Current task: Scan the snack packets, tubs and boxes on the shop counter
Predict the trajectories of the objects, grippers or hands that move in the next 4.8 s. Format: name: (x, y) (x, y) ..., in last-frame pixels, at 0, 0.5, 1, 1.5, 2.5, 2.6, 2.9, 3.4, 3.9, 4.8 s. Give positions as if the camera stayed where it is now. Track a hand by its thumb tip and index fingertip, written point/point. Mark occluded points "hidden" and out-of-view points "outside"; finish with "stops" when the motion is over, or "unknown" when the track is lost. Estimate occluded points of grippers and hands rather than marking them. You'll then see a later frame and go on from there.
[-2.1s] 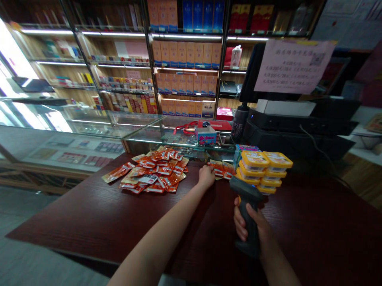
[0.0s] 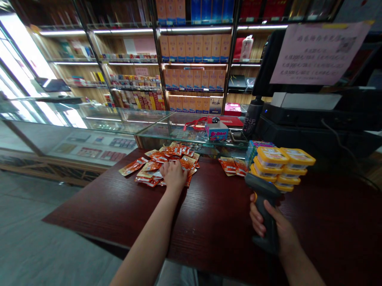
orange snack packet: (187, 164) (199, 165) (213, 171) (214, 171) (229, 165) stops
orange snack packet: hidden hidden hidden hidden hidden hidden hidden (195, 160) (210, 169) (213, 172)
left hand: (187, 169)/(180, 167) (200, 172)/(198, 168) (214, 180)/(209, 179) (215, 178)/(208, 179) (218, 171)/(220, 168) (209, 169)/(211, 167) (196, 160)/(190, 157) (200, 167)/(189, 156) (213, 177)/(207, 172) (214, 179)/(212, 176)

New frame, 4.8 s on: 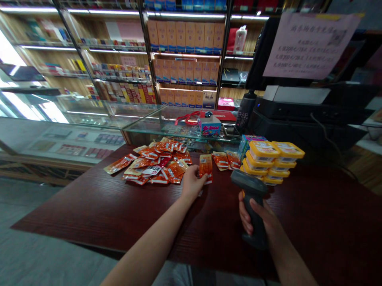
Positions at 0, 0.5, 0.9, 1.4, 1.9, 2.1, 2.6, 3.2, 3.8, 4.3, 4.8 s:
orange snack packet: (205, 168) (210, 167) (222, 162) (220, 162) (220, 162) (220, 162) (220, 162) (220, 162) (220, 162) hidden hidden
orange snack packet: hidden hidden (181, 165) (181, 166) (181, 166) (184, 164) (203, 172) (205, 174) (207, 167) (225, 155) (225, 160)
left hand: (206, 175)/(204, 172) (209, 167)/(202, 167) (220, 161)/(220, 160) (200, 167)/(198, 162) (179, 171)/(172, 170) (183, 171)/(175, 166) (206, 176)/(199, 172) (207, 178)/(201, 173) (206, 167)/(201, 167) (221, 162)/(219, 158) (228, 172)/(220, 163)

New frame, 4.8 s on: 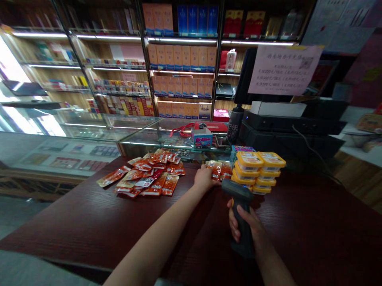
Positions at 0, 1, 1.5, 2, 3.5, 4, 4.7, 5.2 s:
grey handheld barcode scanner: (241, 208) (240, 210) (239, 209) (240, 210) (242, 208) (241, 208) (239, 209) (234, 214)
orange snack packet: hidden hidden (180, 174) (190, 177) (213, 168) (215, 169) (215, 169) hidden
orange snack packet: hidden hidden hidden hidden (186, 170) (185, 170) (186, 178) (197, 190)
left hand: (220, 182)/(212, 174) (192, 177)/(185, 171) (187, 180)/(177, 174) (192, 181)/(190, 177) (212, 168)/(210, 167) (200, 169)/(201, 166) (179, 165)/(180, 169) (190, 180)/(191, 181)
right hand: (236, 206)/(229, 205) (236, 208)/(229, 208) (234, 208)/(229, 207) (234, 208)/(227, 206) (236, 205)/(230, 205) (236, 205)/(230, 205) (235, 208)/(228, 207) (230, 214)/(222, 213)

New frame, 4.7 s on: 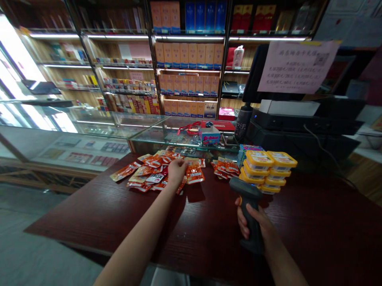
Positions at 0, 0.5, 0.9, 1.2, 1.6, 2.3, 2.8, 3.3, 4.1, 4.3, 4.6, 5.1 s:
grey handheld barcode scanner: (249, 206) (244, 210) (243, 211) (243, 212) (243, 211) (246, 208) (248, 208) (246, 207) (239, 210) (227, 212) (213, 230) (214, 235)
orange snack packet: (194, 174) (205, 186) (205, 187) (205, 187) (204, 186) (214, 169) (224, 168) (224, 168) (224, 168) (224, 168) hidden hidden
orange snack packet: (196, 162) (196, 162) (196, 162) (196, 162) (196, 162) (196, 162) (196, 162) (197, 161) (175, 179) (166, 186) (161, 193) (162, 196)
left hand: (188, 162)/(188, 166) (198, 177)/(199, 178) (199, 178)/(200, 178) (199, 178)/(199, 178) (197, 177)/(198, 177) (206, 162)/(205, 163) (208, 162)/(211, 161) (198, 163)/(197, 160) (180, 171)/(175, 169) (172, 178)/(167, 176) (171, 182)/(167, 180) (171, 183)/(168, 179)
right hand: (245, 204)/(238, 203) (240, 210)/(232, 208) (238, 212)/(233, 212) (237, 212)/(233, 212) (238, 211)/(233, 210) (241, 207)/(236, 207) (243, 204)/(237, 204) (242, 204)/(236, 205) (234, 210)/(228, 208) (218, 215)/(217, 210) (199, 236)/(205, 230) (200, 242)/(208, 238)

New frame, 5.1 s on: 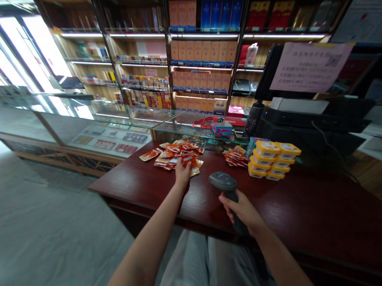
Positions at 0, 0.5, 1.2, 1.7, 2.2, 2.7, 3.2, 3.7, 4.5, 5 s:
grey handheld barcode scanner: (229, 194) (247, 187) (249, 189) (247, 189) (248, 190) (246, 189) (247, 188) (248, 191) stops
orange snack packet: (190, 164) (203, 164) (230, 160) stops
orange snack packet: hidden hidden hidden hidden hidden hidden (167, 144) (205, 159) (214, 174) (216, 163)
left hand: (191, 162)/(188, 159) (203, 164)/(200, 165) (229, 168)/(231, 171) (221, 170)/(226, 169) (215, 162)/(216, 160) (183, 140)/(177, 140) (180, 139)/(178, 139) (198, 149)/(196, 152) (208, 163)/(207, 166) (208, 155)/(207, 158)
right hand: (218, 196)/(223, 198) (246, 184)/(238, 186) (246, 187)/(239, 188) (245, 188)/(239, 190) (246, 189)/(239, 190) (245, 190)/(237, 191) (245, 189)/(238, 190) (246, 190)/(238, 190) (245, 188)/(241, 191) (246, 187)/(241, 189)

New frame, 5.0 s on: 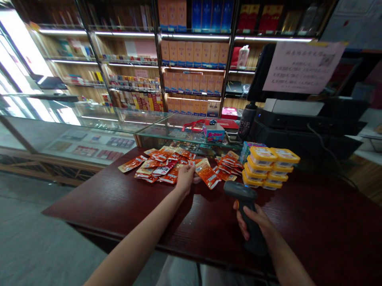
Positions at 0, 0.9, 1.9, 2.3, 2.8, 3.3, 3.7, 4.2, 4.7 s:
grey handheld barcode scanner: (247, 209) (245, 208) (232, 203) (219, 188) (226, 192) (237, 184) (248, 176) (243, 177) (232, 184)
orange snack packet: (207, 173) (226, 167) hidden hidden hidden hidden hidden hidden hidden
orange snack packet: (200, 163) (202, 162) (185, 175) (181, 170) (182, 171) (184, 170) (203, 174) (221, 170) hidden
left hand: (197, 165)/(196, 169) (202, 164)/(204, 161) (184, 173)/(181, 169) (187, 179)/(182, 170) (188, 179)/(184, 170) (191, 178)/(185, 169) (207, 174)/(199, 172) (223, 176)/(221, 175) (181, 155)/(181, 153)
right hand: (242, 207)/(235, 208) (240, 208)/(234, 208) (227, 197)/(221, 197) (216, 185)/(210, 185) (220, 196)/(217, 196) (232, 184)/(226, 183) (247, 173)/(240, 175) (242, 175)/(235, 177) (226, 183)/(223, 183)

